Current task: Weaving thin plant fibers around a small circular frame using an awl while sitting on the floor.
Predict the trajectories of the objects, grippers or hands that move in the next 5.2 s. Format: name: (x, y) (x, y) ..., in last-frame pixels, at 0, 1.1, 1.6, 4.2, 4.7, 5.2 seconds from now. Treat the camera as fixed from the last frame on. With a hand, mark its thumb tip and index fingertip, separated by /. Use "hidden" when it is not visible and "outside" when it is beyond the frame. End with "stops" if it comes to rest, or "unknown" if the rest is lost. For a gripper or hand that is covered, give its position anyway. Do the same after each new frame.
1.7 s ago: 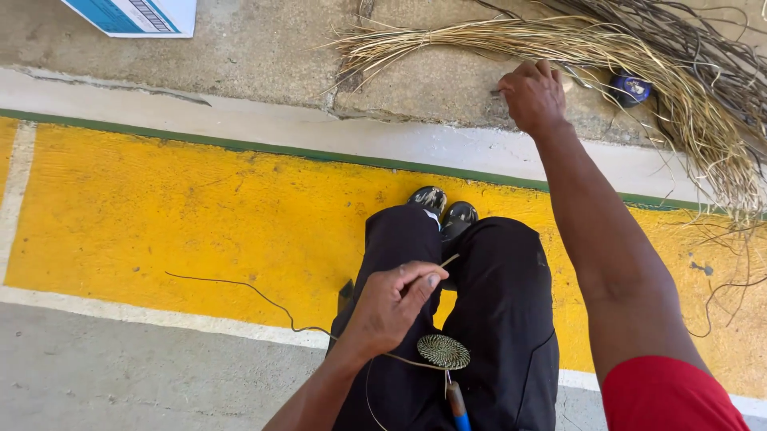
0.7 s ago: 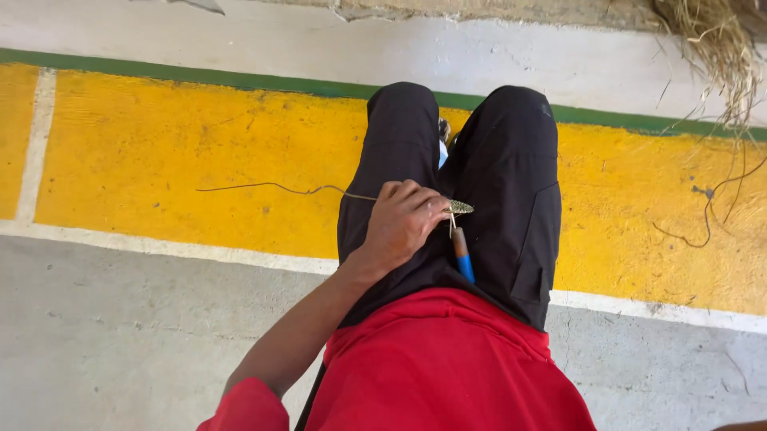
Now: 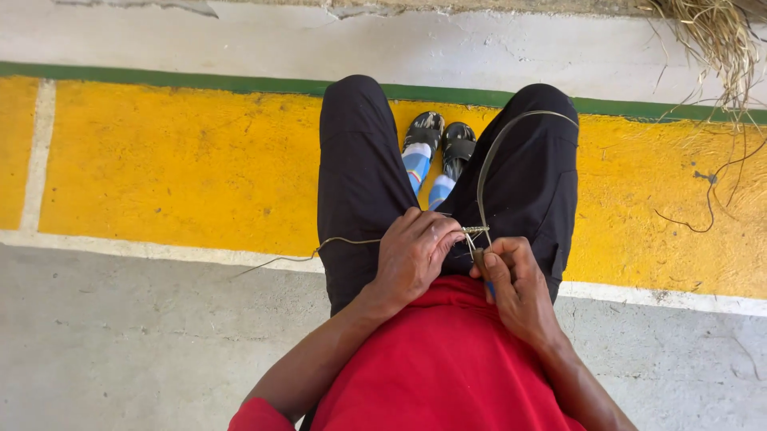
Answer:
small round woven fiber disc: (470, 231) (457, 268) (462, 267) (475, 289) (478, 293) (452, 273)
awl with blue and brown handle: (484, 271) (513, 290) (507, 278) (534, 296) stops
thin pale weaving fiber strand: (497, 138) (597, 270) (576, 266) hidden hidden (523, 253)
left hand: (463, 238)/(458, 228) (467, 250)/(461, 248) (472, 254)/(467, 253) (475, 279)/(474, 285) (476, 286)/(478, 287) (452, 258)/(450, 259)
right hand: (491, 256)/(489, 255) (484, 277)/(487, 271) (482, 271)/(486, 265) unknown

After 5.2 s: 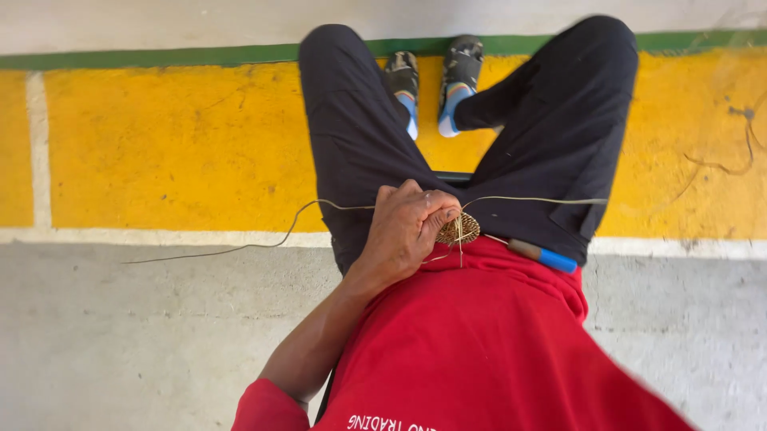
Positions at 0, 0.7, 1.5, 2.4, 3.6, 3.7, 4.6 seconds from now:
small round woven fiber disc: (458, 229) (463, 228) (448, 199) (454, 181) (435, 215) stops
thin pale weaving fiber strand: (539, 200) (553, 175) (566, 108) (600, 158) (553, 133) (550, 138) (533, 168)
left hand: (458, 212)/(457, 213) (463, 214)/(459, 218) (456, 186)/(450, 185) (446, 152)/(449, 158) (435, 173)/(442, 176) (446, 182)/(438, 181) (445, 192)/(441, 193)
right hand: (717, 224)/(705, 207) (480, 158)/(469, 164) (727, 33)/(687, 43) (457, 155)/(457, 155) (740, 111)/(705, 123) unknown

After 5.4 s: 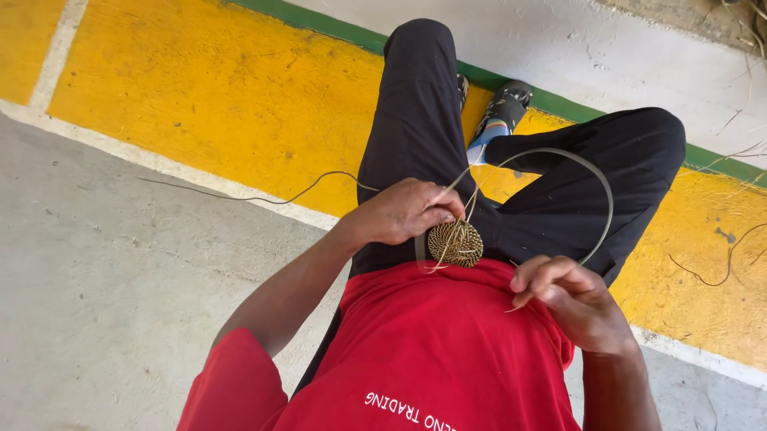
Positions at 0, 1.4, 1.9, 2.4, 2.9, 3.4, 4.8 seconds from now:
small round woven fiber disc: (455, 243) (464, 241) (466, 241) (460, 243) (476, 247) (474, 250) (471, 253)
thin pale weaving fiber strand: (575, 158) (565, 129) (573, 131) (572, 170) (488, 333) (517, 300) (548, 180)
left hand: (455, 214)/(461, 213) (465, 220)/(461, 220) (465, 221)/(461, 222) (470, 223)/(469, 225) (478, 232)/(476, 227) (479, 236)/(480, 231) (472, 241)/(482, 238)
right hand: (545, 280)/(539, 277) (501, 219)/(508, 216) (505, 224)/(511, 219) (486, 244)/(487, 233) (500, 224)/(495, 224) (499, 238)/(488, 231) (595, 126)/(595, 157)

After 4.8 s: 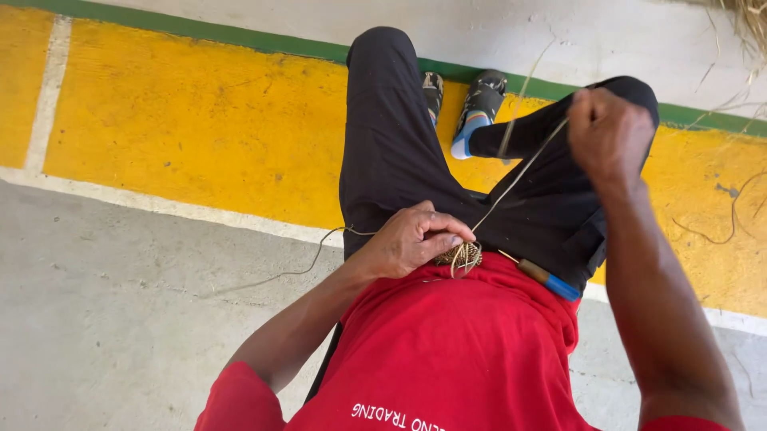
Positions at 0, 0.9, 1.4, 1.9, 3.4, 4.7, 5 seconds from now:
small round woven fiber disc: (460, 254) (459, 247) (460, 255) (456, 246) (454, 242) (437, 194) (441, 204)
thin pale weaving fiber strand: (527, 165) (543, 166) (466, 198) (509, 232) (520, 167) (563, 161) (597, 153)
left hand: (459, 243)/(470, 238) (460, 232)/(472, 230) (461, 238)/(473, 238) (463, 228)/(459, 219) (465, 221)/(461, 218) (441, 181)/(437, 172) (450, 208)/(454, 199)
right hand: (562, 105)/(569, 135) (484, 217)/(472, 219) (455, 158)/(472, 164) (492, 152)/(493, 168) (570, 113)/(562, 111) (508, 278)/(489, 261) (473, 164)/(456, 141)

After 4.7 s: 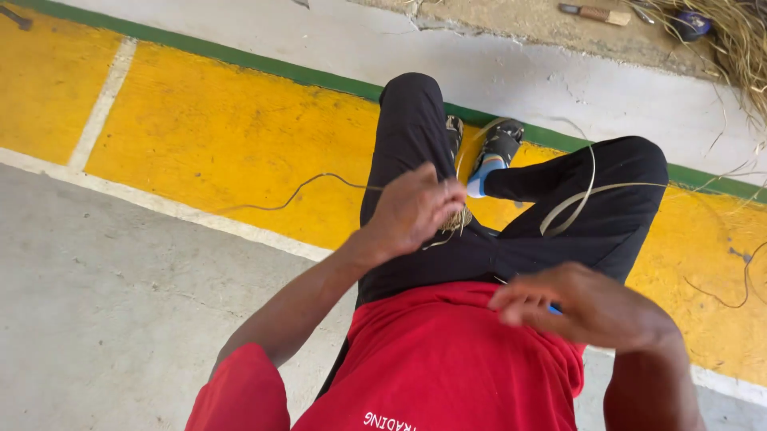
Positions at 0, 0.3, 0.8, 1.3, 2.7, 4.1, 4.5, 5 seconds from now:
small round woven fiber disc: (455, 218) (458, 228) (462, 246) (466, 262) (465, 260) (468, 259) (471, 257) (476, 267)
thin pale weaving fiber strand: (575, 200) (608, 192) (531, 356) (564, 203) (570, 206) (577, 194) (556, 164) (535, 183)
left hand: (460, 206)/(458, 198) (466, 234)/(470, 225) (469, 232)/(463, 225) (476, 249)/(471, 237) (476, 236)/(453, 227) (483, 264)/(465, 240) (481, 274)/(478, 229) (480, 287)/(485, 237)
right hand: (516, 304)/(499, 286) (494, 191)/(481, 169) (524, 214)/(516, 226) (599, 232)/(588, 222) (737, 308)/(741, 324) (491, 241)/(498, 237) (501, 259)/(495, 246) (478, 252)/(463, 253)

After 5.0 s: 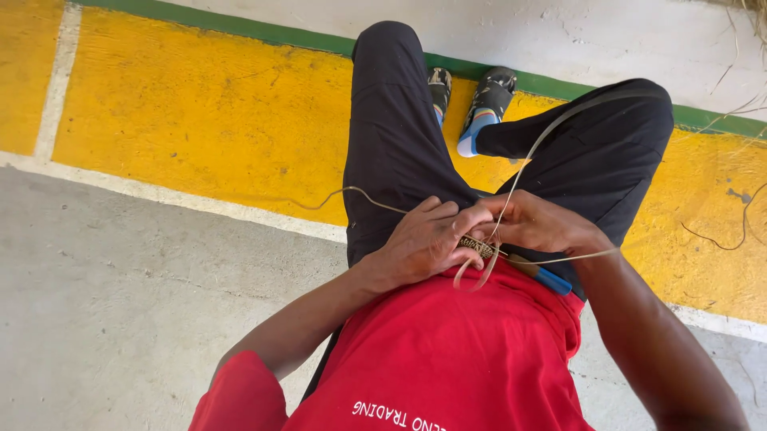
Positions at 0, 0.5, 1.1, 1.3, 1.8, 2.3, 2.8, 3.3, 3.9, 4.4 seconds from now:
small round woven fiber disc: (475, 247) (475, 246) (471, 247) (467, 240) (459, 255) (462, 250) (459, 256) (461, 263) (466, 259) (466, 258)
thin pale weaving fiber strand: (533, 150) (517, 198) (520, 149) (474, 133) (564, 167) (571, 197) (555, 185) (553, 199) (555, 209) (558, 200)
left hand: (480, 266)/(482, 214) (480, 271)/(479, 229) (478, 271)/(475, 239) (473, 263)/(465, 227) (451, 255)/(444, 241) (459, 267)/(446, 256) (437, 257)/(417, 249) (449, 264)/(420, 257) (454, 265)/(451, 248) (466, 256)/(449, 240)
right hand: (475, 230)/(460, 231) (622, 63)/(614, 81) (539, 85)/(535, 111) (513, 170)/(512, 184) (482, 271)/(484, 256) (480, 266)/(488, 262) (485, 269)/(486, 253) (484, 271)/(478, 259) (483, 273)/(486, 256) (482, 271)/(485, 262)

